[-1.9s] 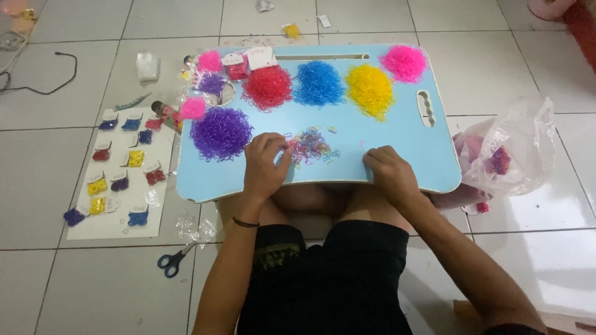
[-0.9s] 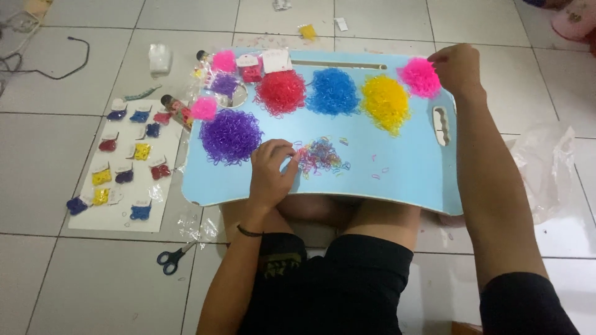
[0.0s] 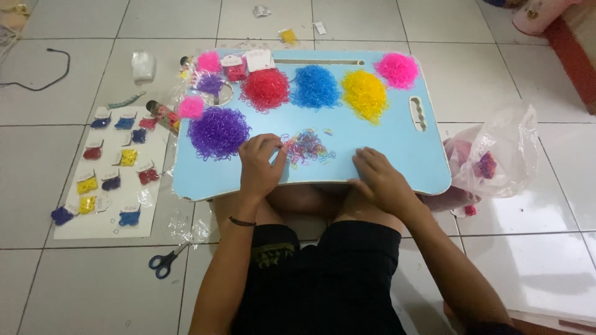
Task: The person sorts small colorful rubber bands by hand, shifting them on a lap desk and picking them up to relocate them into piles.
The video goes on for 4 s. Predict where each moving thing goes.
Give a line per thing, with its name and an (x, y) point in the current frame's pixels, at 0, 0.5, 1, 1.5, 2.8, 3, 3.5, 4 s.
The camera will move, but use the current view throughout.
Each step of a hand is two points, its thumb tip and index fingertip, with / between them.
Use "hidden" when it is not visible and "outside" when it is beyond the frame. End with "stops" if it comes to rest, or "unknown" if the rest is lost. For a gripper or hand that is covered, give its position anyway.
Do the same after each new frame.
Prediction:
left hand: (286, 147)/(285, 147) (286, 147)/(284, 146) (283, 144)/(284, 145) (283, 149)/(282, 144) (292, 142)/(292, 139) (289, 130)/(290, 130) (284, 138)/(287, 132) (292, 142)/(292, 136)
right hand: (352, 182)/(354, 158) (367, 181)/(357, 180) (378, 128)/(375, 125) (414, 55)/(411, 50) (302, 144)/(300, 128) (302, 145)/(300, 130) (301, 152)/(305, 134) (301, 152)/(298, 125)

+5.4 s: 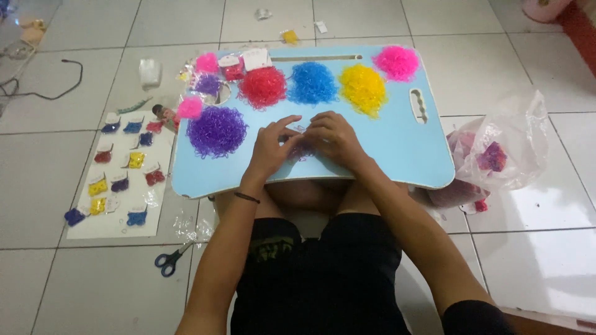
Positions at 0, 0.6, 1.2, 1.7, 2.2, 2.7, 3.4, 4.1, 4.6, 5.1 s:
left hand: (300, 135)/(301, 119) (289, 131)/(290, 127) (293, 137)/(298, 131) (292, 131)/(291, 132) (291, 132)/(291, 126) (293, 132)/(292, 134) (299, 135)/(303, 125) (301, 137)/(302, 126) (299, 131)/(296, 124) (303, 137)/(298, 124)
right hand: (307, 139)/(306, 136) (310, 129)/(312, 129) (312, 129)/(312, 128) (312, 129)/(312, 127) (312, 129)/(312, 127) (311, 132)/(312, 128) (306, 138)/(304, 132) (306, 142)/(306, 136) (321, 127)/(321, 127) (349, 134)/(350, 137)

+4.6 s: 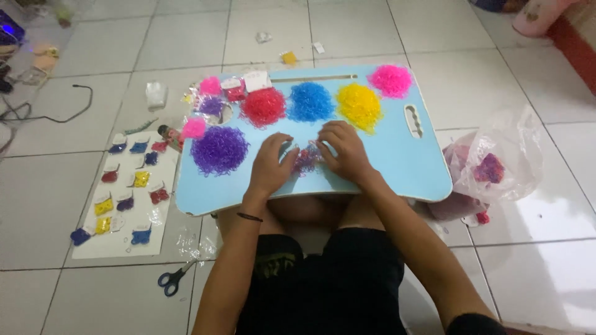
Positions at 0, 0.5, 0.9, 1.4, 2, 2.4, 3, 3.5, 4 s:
left hand: (296, 147)/(293, 139) (301, 152)/(295, 140) (295, 155)/(301, 144) (294, 151)/(298, 146) (297, 155)/(301, 152) (297, 157)/(303, 151) (303, 158)/(305, 151) (293, 144)/(292, 144) (302, 155)/(303, 152)
right hand: (317, 142)/(317, 142) (345, 148)/(347, 151) (348, 148)/(348, 149) (350, 147)/(347, 143) (302, 159)/(302, 150) (307, 157)/(308, 154) (310, 157)/(310, 155) (314, 153)/(313, 153) (315, 153)/(313, 152)

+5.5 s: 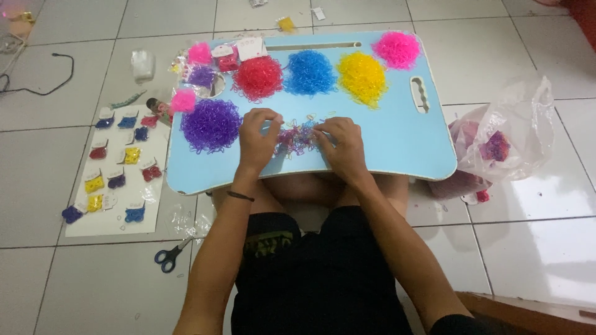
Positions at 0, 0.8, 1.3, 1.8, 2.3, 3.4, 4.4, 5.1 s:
left hand: (279, 116)/(281, 120) (286, 129)/(285, 129) (292, 128)/(292, 125) (308, 137)/(312, 131) (303, 131)/(304, 126) (286, 135)/(287, 131) (307, 142)/(308, 135) (305, 133)/(302, 129)

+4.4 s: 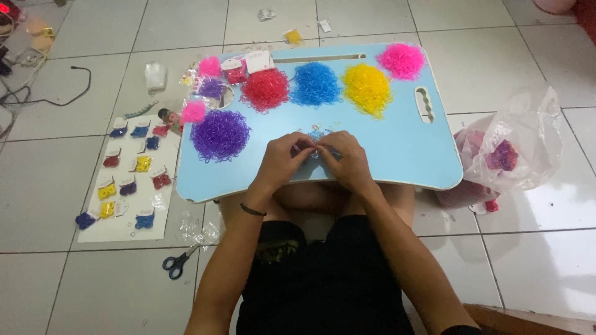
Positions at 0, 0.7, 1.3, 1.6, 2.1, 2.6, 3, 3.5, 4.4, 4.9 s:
left hand: (312, 151)/(313, 145) (310, 143)/(308, 138) (279, 139)/(280, 138) (277, 139)/(279, 137) (279, 140)/(280, 138) (278, 140)/(280, 139) (278, 140)/(281, 139) (279, 141)/(281, 139) (286, 144)/(287, 142) (304, 159)/(305, 150)
right hand: (319, 147)/(318, 145) (328, 141)/(328, 140) (356, 138)/(352, 140) (358, 136)/(356, 132) (345, 143)/(352, 143) (350, 147)/(352, 150) (351, 147)/(351, 153) (348, 150)/(344, 149) (321, 144)/(320, 147) (317, 159)/(318, 154)

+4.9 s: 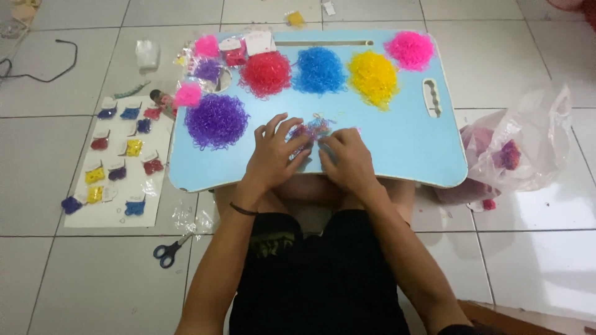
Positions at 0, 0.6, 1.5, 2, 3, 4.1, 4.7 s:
left hand: (307, 150)/(309, 140) (308, 148)/(310, 133) (305, 146)/(309, 135) (305, 145)/(308, 136) (303, 142)/(307, 145) (308, 146)/(310, 135) (304, 141)/(305, 127)
right hand: (320, 150)/(322, 145) (314, 151)/(318, 145) (317, 152)/(321, 145) (318, 151)/(320, 146) (317, 154)/(319, 151) (315, 169)/(316, 150) (337, 155)/(345, 135)

